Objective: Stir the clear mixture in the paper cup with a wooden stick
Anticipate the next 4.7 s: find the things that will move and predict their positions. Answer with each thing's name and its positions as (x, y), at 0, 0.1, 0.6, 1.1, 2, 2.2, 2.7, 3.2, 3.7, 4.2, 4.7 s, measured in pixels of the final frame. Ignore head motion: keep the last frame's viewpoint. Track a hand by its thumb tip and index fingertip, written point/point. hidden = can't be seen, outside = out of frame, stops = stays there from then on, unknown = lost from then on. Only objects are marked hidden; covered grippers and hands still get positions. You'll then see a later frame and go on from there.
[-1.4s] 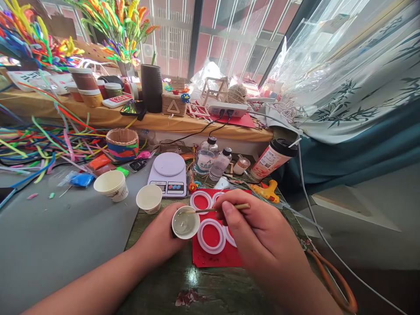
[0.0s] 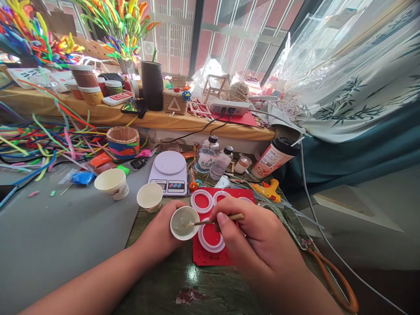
thin wooden stick: (214, 221) (221, 213) (217, 212) (215, 223) (218, 218) (219, 216) (218, 218) (217, 220) (218, 212) (217, 214) (216, 216)

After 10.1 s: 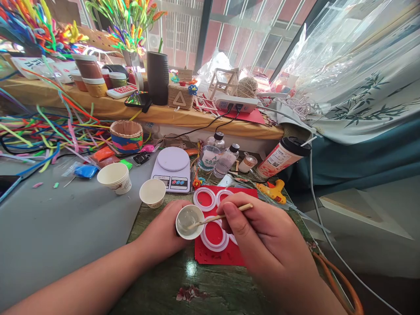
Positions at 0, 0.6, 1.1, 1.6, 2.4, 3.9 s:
thin wooden stick: (220, 217) (218, 219) (223, 217) (222, 207) (225, 208) (222, 216)

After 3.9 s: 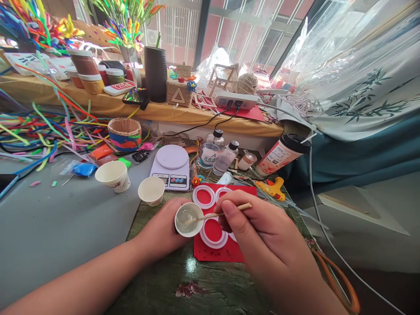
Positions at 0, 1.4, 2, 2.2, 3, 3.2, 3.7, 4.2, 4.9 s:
thin wooden stick: (220, 214) (219, 212) (238, 206) (237, 206) (230, 210) (234, 209) (228, 205) (220, 209) (229, 210)
right hand: (225, 198)/(222, 224) (227, 200)/(220, 217) (249, 194)/(235, 211) (245, 196)/(230, 211) (237, 199)/(227, 218) (242, 195)/(232, 214) (231, 201)/(223, 213) (224, 204)/(218, 219) (230, 199)/(225, 217)

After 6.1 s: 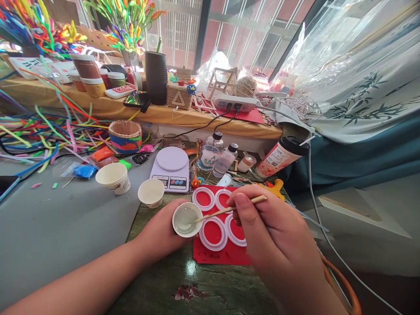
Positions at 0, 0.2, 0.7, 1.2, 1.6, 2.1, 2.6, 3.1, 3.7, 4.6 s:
thin wooden stick: (230, 210) (218, 219) (212, 219) (224, 205) (225, 204) (221, 205) (212, 219) (222, 211) (219, 204) (218, 214)
left hand: (199, 233)/(196, 213) (200, 231)/(196, 213) (200, 231)/(197, 220) (197, 233)/(197, 217) (197, 232)/(197, 219) (197, 232)/(198, 217) (197, 232)/(198, 219) (198, 233)/(198, 221) (196, 233)/(197, 219) (196, 234)/(198, 223)
right hand: (233, 198)/(226, 214) (222, 207)/(218, 229) (215, 212)/(205, 229) (227, 200)/(215, 194) (230, 204)/(217, 190) (225, 203)/(212, 203) (216, 216)/(200, 218) (225, 199)/(214, 203) (227, 198)/(213, 198) (226, 200)/(212, 212)

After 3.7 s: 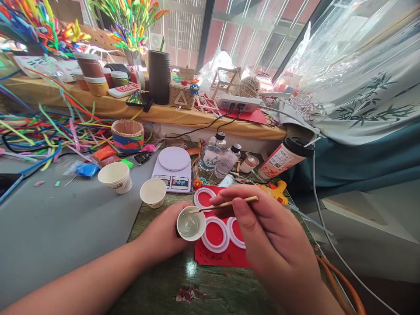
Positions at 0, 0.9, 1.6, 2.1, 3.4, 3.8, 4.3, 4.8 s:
thin wooden stick: (224, 206) (222, 216) (219, 222) (226, 213) (227, 217) (228, 217) (223, 204) (222, 218)
right hand: (232, 200)/(217, 200) (230, 201)/(216, 213) (224, 212)/(210, 225) (236, 201)/(221, 212) (236, 200)/(222, 219) (237, 201)/(222, 216) (233, 196)/(218, 205) (229, 204)/(212, 206)

